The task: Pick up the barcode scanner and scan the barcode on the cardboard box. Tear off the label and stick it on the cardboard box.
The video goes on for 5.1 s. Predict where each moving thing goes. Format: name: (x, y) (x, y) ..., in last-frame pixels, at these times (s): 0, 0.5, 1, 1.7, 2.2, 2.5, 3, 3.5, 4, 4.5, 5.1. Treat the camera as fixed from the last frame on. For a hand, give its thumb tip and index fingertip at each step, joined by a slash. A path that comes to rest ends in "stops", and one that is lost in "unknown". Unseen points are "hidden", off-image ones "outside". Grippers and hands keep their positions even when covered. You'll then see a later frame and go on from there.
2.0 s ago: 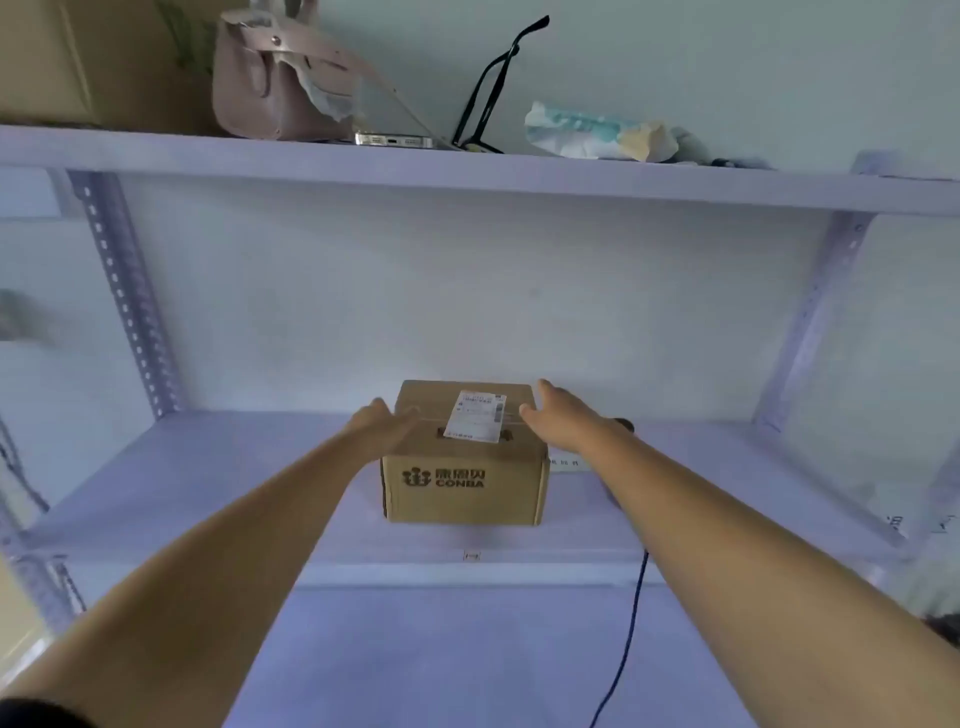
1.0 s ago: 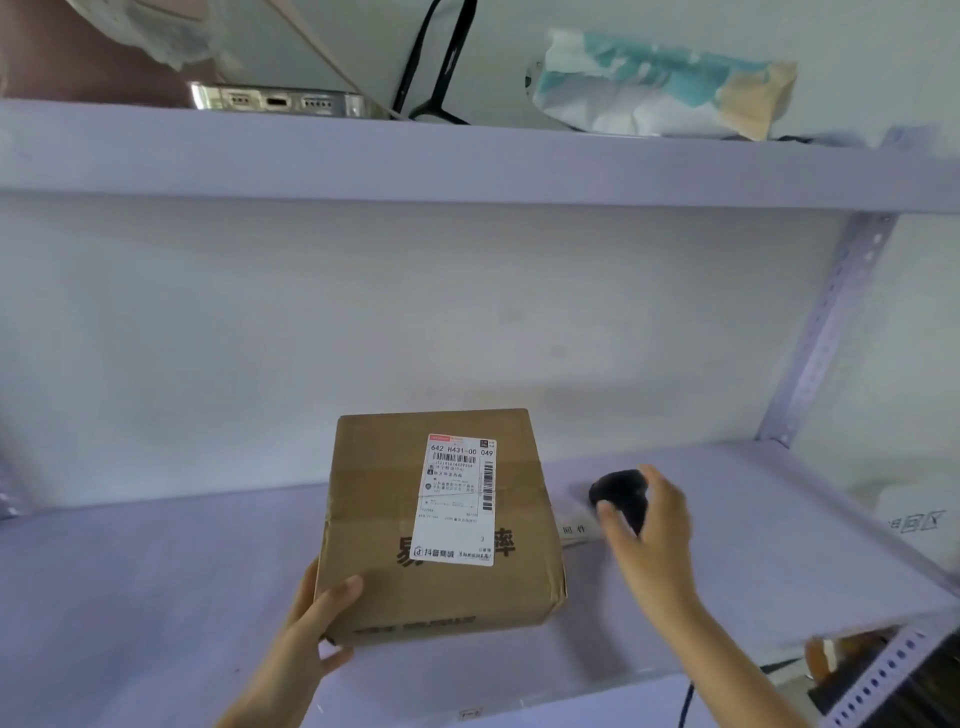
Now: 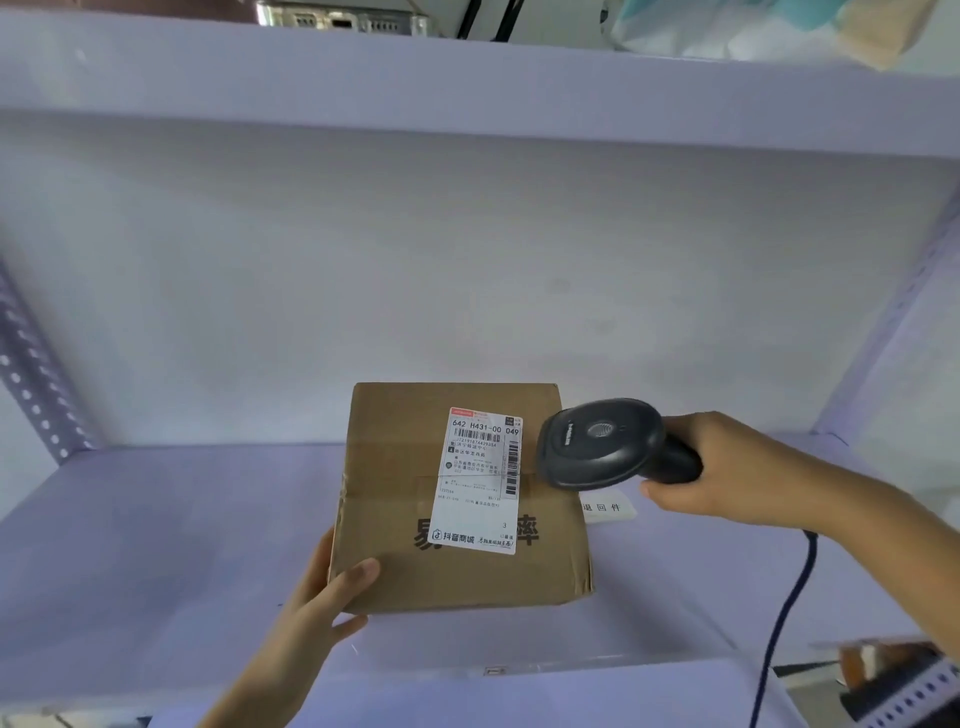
brown cardboard box: (459, 498) (456, 500) (455, 501) (460, 499) (470, 499) (471, 497) (478, 507) (481, 513) (485, 514) (476, 515) (476, 515)
black barcode scanner: (622, 447) (606, 467) (596, 476) (677, 438) (692, 508) stops
white label with three Chinese characters: (605, 507) (605, 507) (605, 507) (605, 507) (605, 507) (605, 507) (603, 505) (595, 504) (598, 503) (540, 475) (502, 504)
left hand: (367, 581)/(367, 507) (372, 590)/(370, 509) (367, 601)/(368, 509) (376, 569)/(373, 506) (382, 571)/(384, 503) (384, 568)/(386, 503) (409, 534)/(406, 506) (405, 534)/(410, 519) (410, 535)/(411, 508) (506, 476)/(511, 512) (495, 514)/(490, 533)
right hand: (646, 483)/(654, 491) (633, 493)/(628, 505) (631, 499)/(628, 511) (654, 449)/(662, 450) (674, 500)/(678, 509) (672, 501)/(680, 512) (600, 513)/(594, 489) (608, 516)/(592, 510) (628, 491)/(625, 504) (548, 473)/(543, 473) (514, 502)/(469, 506)

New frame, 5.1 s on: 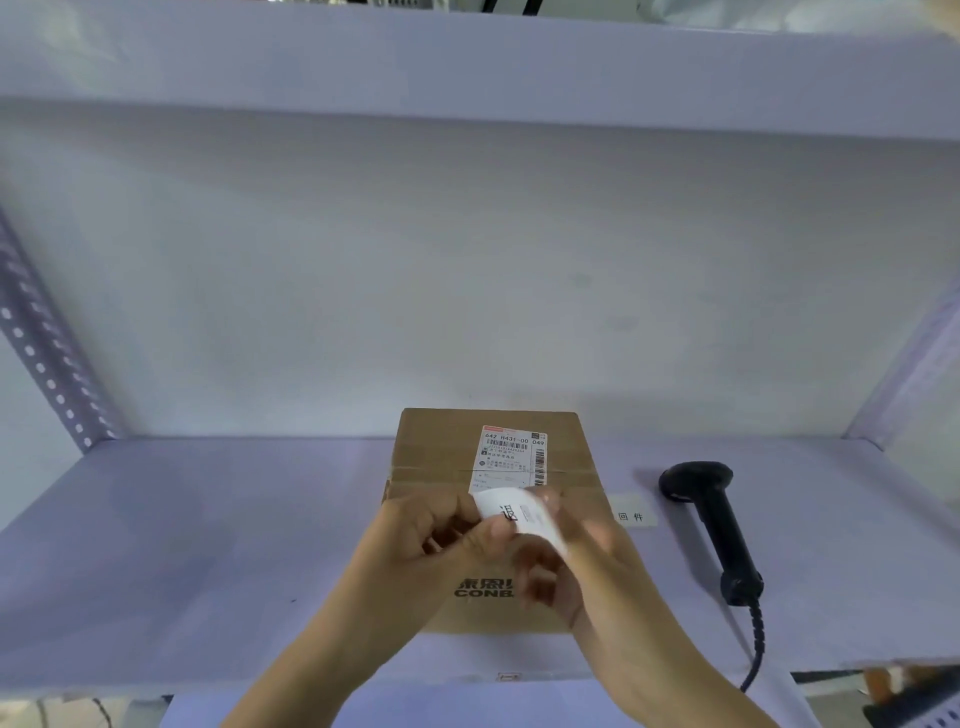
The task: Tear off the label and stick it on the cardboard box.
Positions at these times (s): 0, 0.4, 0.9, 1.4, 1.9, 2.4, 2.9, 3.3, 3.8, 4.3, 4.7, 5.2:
white label with three Chinese characters: (521, 513) (517, 501) (541, 495) (544, 500) (547, 510) (561, 517) (518, 533) (519, 533) (579, 439) (545, 470) (517, 462) (517, 446)
small white backing paper strip: hidden hidden hidden hidden hidden hidden hidden hidden (319, 494) (303, 572) stops
left hand: (514, 525)/(508, 542) (493, 523)/(477, 544) (487, 518)/(491, 534) (494, 515)/(497, 537) (502, 526)/(498, 551) (512, 543)/(515, 558) (517, 530)/(519, 560) (524, 540)/(527, 549) (318, 500)/(310, 515) (272, 547)/(263, 556) (520, 476)/(542, 485) (503, 456)/(503, 486)
right hand: (535, 516)/(486, 514) (499, 548)/(476, 500) (498, 501)/(485, 496) (499, 498)/(486, 488) (512, 516)/(486, 505) (531, 521)/(499, 515) (522, 534)/(535, 492) (524, 535)/(519, 553) (629, 437)/(617, 458) (581, 464)/(573, 482) (541, 472)/(537, 488) (534, 486)/(513, 469)

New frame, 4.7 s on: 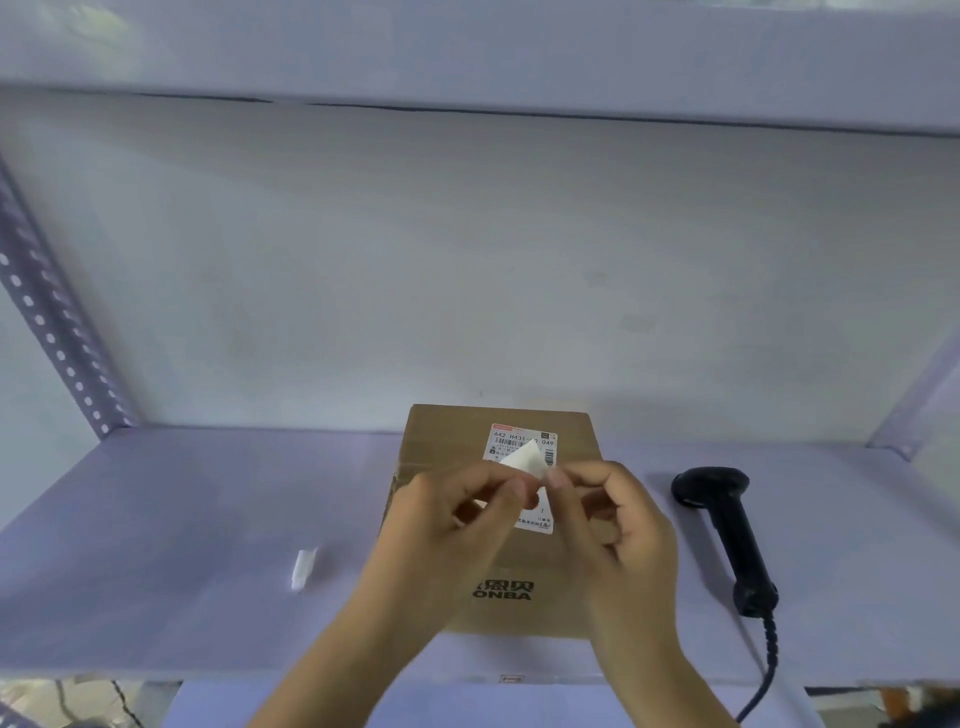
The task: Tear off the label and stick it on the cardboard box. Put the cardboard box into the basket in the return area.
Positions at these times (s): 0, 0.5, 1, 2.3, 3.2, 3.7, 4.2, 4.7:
brown cardboard box: (498, 519) (498, 519) (498, 519) (498, 519) (500, 522) (504, 531) (499, 540) (487, 492)
white label with three Chinese characters: (523, 464) (524, 446) (515, 427) (500, 409) (498, 413) (500, 416) (494, 416) (505, 352)
left hand: (526, 479)/(548, 488) (509, 456)/(509, 487) (483, 427)/(469, 453) (481, 413)/(488, 393) (421, 471)/(430, 483) (431, 491)/(433, 486) (437, 499)/(395, 438) (431, 495)/(391, 387)
right hand: (548, 475)/(543, 491) (541, 488)/(520, 470) (554, 430)/(552, 447) (519, 412)/(522, 388) (582, 472)/(599, 467) (565, 493)/(567, 472) (551, 502)/(591, 438) (563, 487)/(631, 405)

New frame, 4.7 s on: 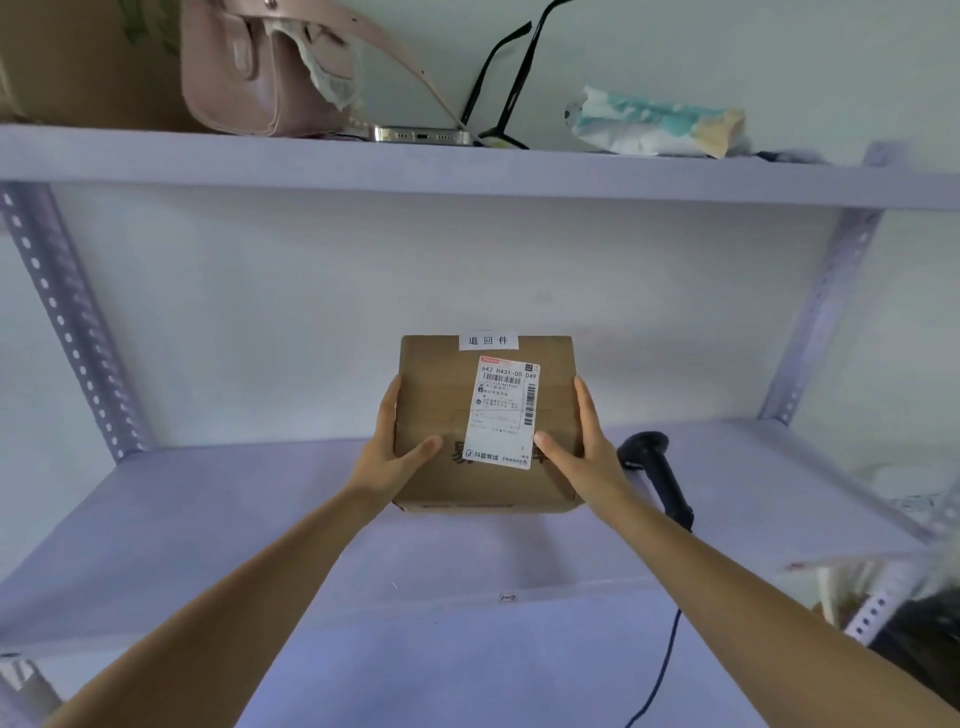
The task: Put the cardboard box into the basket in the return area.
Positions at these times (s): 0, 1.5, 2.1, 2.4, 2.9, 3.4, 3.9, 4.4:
brown cardboard box: (487, 423) outside outside outside outside outside outside outside
white label with three Chinese characters: (487, 342) outside outside outside outside outside outside (948, 629)
left hand: (446, 439)/(407, 374) outside outside outside outside outside outside/(952, 670) outside/(924, 668)
right hand: (535, 434)/(575, 376) outside outside outside outside outside outside outside

